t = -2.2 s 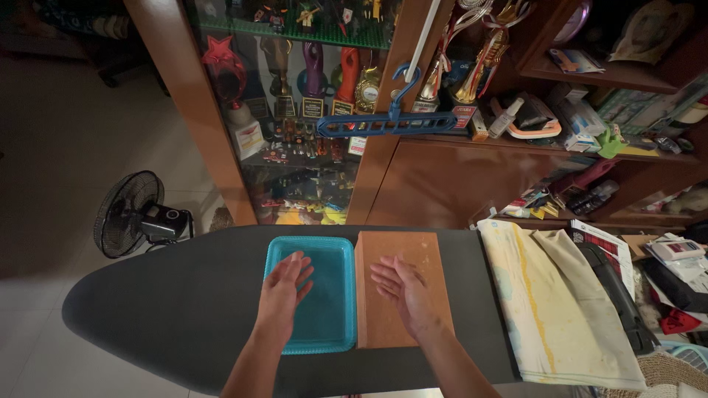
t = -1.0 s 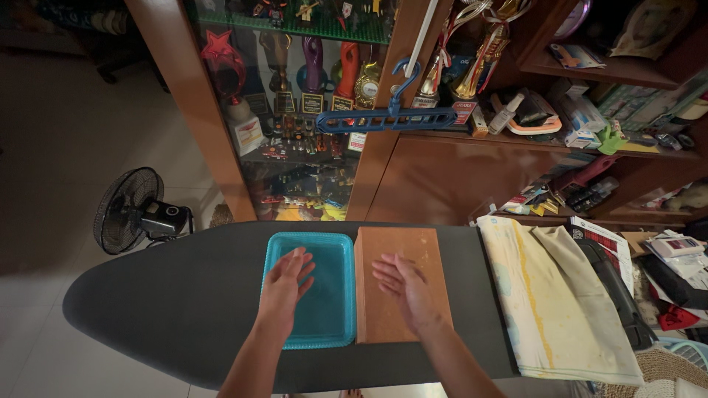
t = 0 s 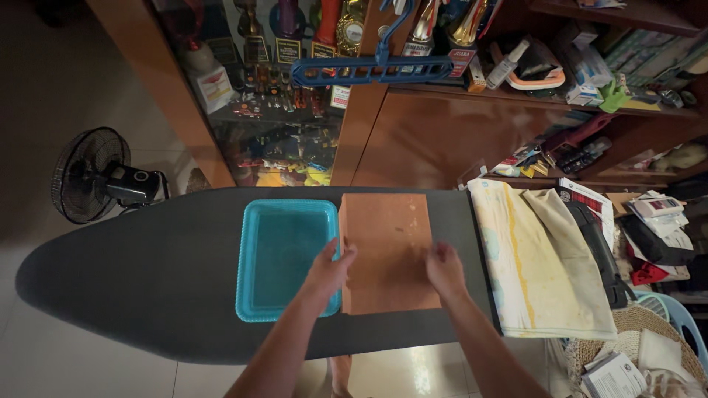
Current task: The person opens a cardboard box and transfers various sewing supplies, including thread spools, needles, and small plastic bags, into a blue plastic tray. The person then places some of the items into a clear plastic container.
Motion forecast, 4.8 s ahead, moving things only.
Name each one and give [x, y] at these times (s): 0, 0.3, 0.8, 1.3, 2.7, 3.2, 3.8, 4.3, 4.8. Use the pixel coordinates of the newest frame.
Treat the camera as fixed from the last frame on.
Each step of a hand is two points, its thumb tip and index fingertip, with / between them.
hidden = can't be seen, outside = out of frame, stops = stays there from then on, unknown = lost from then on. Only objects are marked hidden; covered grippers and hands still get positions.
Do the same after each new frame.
brown cardboard box lid: [389, 252] [392, 253] [396, 253] [412, 258] [449, 279] stops
clear plastic container with blue handle: hidden hidden hidden hidden [380, 236] [370, 232] [250, 229] [171, 242] [170, 246]
left hand: [354, 251]/[335, 242] [372, 256]/[350, 245] [373, 250]/[344, 249] [390, 255]/[380, 240] [350, 242]/[347, 239] [348, 229]/[319, 196] [231, 237]/[212, 221] [163, 255]/[130, 264] [190, 282]/[123, 258]
right hand: [430, 244]/[438, 243] [422, 253]/[428, 257] [424, 256]/[437, 257] [457, 260]/[453, 254] [385, 254]/[393, 221] [380, 258]/[382, 241] [368, 259]/[366, 240] [398, 252]/[400, 238] [384, 225]/[377, 210]

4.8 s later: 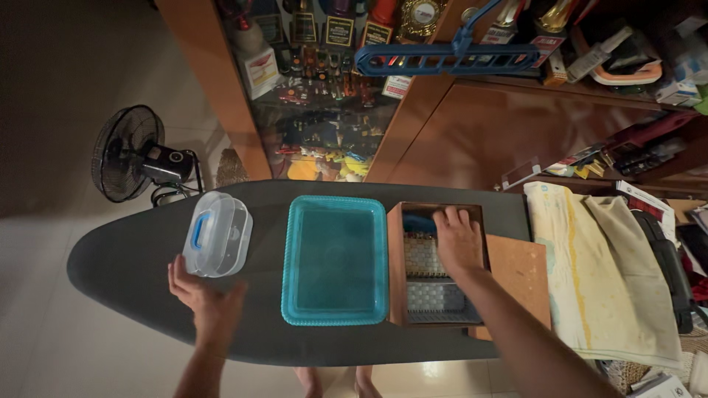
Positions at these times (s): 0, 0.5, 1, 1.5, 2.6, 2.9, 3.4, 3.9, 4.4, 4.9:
blue oval divided tray: [421, 222] [421, 254] [260, 304] [242, 303] stops
gray-blue woven plastic basket: [436, 301] [436, 301] [435, 304] [460, 261] [162, 321] [138, 313] [169, 290] [197, 298] stops
pale gray woven plastic basket: [423, 256] [423, 256] [423, 256] [423, 256] [417, 258] [417, 251] [467, 239] [360, 285] [162, 323] [155, 278]
left hand: [241, 283]/[178, 257] [359, 247]/[360, 245] [239, 318]/[234, 305] [212, 308]/[200, 299] [145, 318]/[126, 310] [121, 316]/[125, 315] [152, 278]/[142, 270] [300, 304]/[299, 275] [156, 347]/[149, 333] [132, 312]/[126, 304]
right hand: [443, 235]/[436, 218] [444, 271]/[443, 263] [458, 292]/[450, 275] [484, 257]/[486, 249] [441, 270]/[423, 233] [434, 280]/[431, 228] [458, 269]/[467, 226] [385, 296]/[372, 262] [443, 250]/[438, 249] [471, 273]/[487, 273]

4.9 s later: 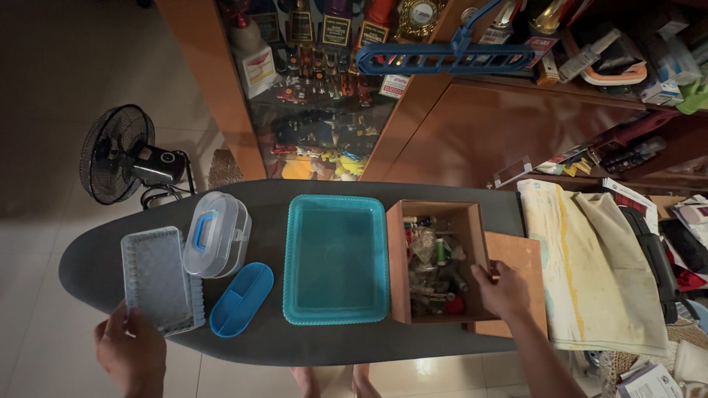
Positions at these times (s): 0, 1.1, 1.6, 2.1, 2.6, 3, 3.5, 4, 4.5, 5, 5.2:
crumpled clear bag of white items: [424, 248] [425, 245] [455, 250] [438, 238] [413, 227] [413, 231] [406, 222] [397, 229] [412, 212] [433, 204] [434, 197]
brown thread spools with clear wrapper: hidden hidden hidden hidden hidden hidden [462, 256] [498, 246] [554, 234] [582, 189] [602, 162]
left hand: [136, 315]/[129, 307] [407, 270]/[405, 250] [461, 275]/[452, 227] [443, 248]/[425, 232] [432, 238]/[406, 231] [425, 244]/[410, 234] [424, 236]/[416, 232] [423, 238]/[422, 226] [439, 226]/[434, 215] [469, 212]/[489, 211] [467, 207]/[487, 207]
right hand: [474, 267]/[489, 266] [443, 258]/[443, 248] [475, 255]/[469, 247] [482, 235]/[470, 223] [450, 270]/[431, 236] [448, 271]/[428, 253] [460, 273]/[455, 256] [499, 260]/[480, 241] [562, 247]/[537, 215] [597, 216]/[561, 158] [618, 185]/[565, 128]

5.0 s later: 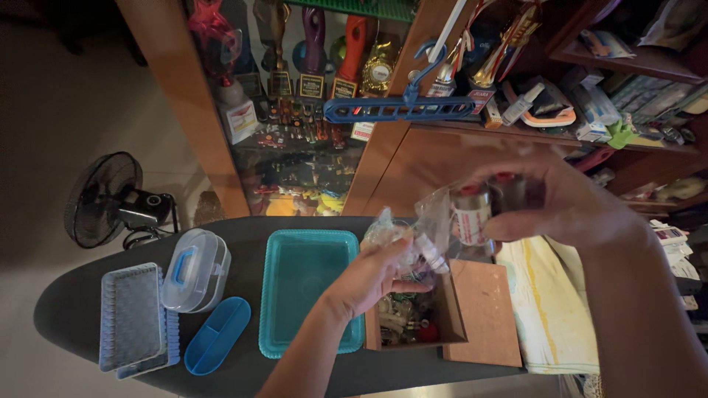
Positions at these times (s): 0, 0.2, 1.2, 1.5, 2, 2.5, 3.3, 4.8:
crumpled clear bag of white items: [382, 232] [381, 227] [276, 259] [278, 251] [292, 257] stops
brown thread spools with clear wrapper: [478, 211] [471, 187] [309, 262] [314, 266] [326, 271] stops
left hand: [406, 237]/[428, 237] [403, 232]/[425, 233] [284, 266]/[274, 262] [286, 266]/[276, 261] [283, 273]/[275, 253] [297, 289]/[286, 271] [405, 324]/[407, 293] [299, 310]/[287, 289]
right hand: [494, 233]/[465, 187] [489, 205]/[453, 163] [318, 279]/[317, 266] [321, 280]/[322, 263] [340, 245]/[338, 235] [428, 307]/[425, 306] [428, 310]/[428, 301] [386, 269]/[391, 275]

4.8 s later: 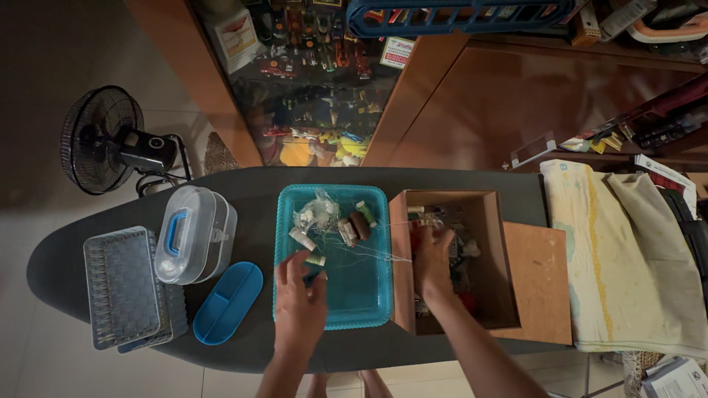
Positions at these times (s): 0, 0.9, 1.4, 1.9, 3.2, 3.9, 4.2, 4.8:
red and dark spools with needle packet: [418, 234] [459, 246] [495, 238] [407, 215] [358, 253] stops
dark thread spools: hidden hidden hidden hidden hidden [442, 243] [364, 219] [344, 228]
left hand: [322, 276]/[308, 251] [356, 250]/[347, 234] [419, 252]/[408, 200] [360, 228]/[368, 224] [336, 251]/[333, 233] [428, 254]/[424, 237] [368, 235]/[359, 227] [315, 251]/[301, 238]
right hand: [427, 229]/[430, 233] [468, 253]/[467, 244] [518, 239]/[500, 221] [416, 219]/[412, 209] [410, 249]/[411, 236] [441, 279]/[448, 225] [448, 257]/[449, 220] [462, 284]/[445, 273]

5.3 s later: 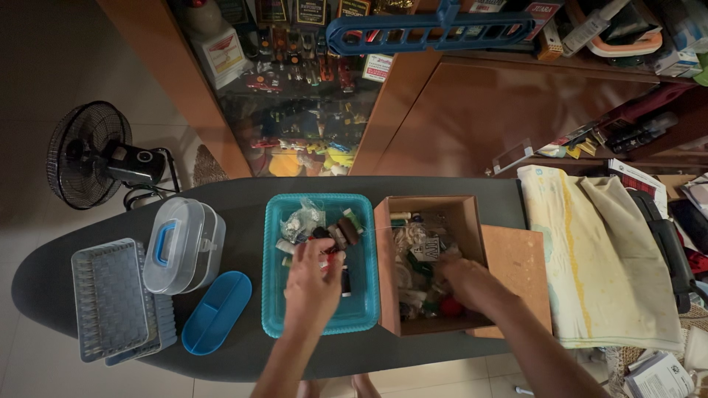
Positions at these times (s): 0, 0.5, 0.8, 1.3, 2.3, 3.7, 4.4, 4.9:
small clear bag of sewing notions: [434, 276] [437, 259] [410, 264] [333, 305] [343, 320] stops
bag of green and white patches: [425, 252] [425, 252] [425, 252] [425, 252] hidden [437, 261] [449, 271] [465, 256]
left hand: [340, 257]/[329, 244] [438, 279]/[421, 241] [412, 277]/[410, 255] [332, 311]/[326, 304] [337, 330]/[327, 294] [350, 269]/[348, 261] [361, 257]/[360, 250] [368, 239]/[371, 235]
right hand: [457, 284]/[438, 274] [454, 264]/[449, 253] [431, 271]/[420, 257] [436, 301]/[417, 278] [440, 261]/[444, 260] [435, 263]/[445, 247] [456, 273]/[468, 271] [484, 259]/[485, 254]

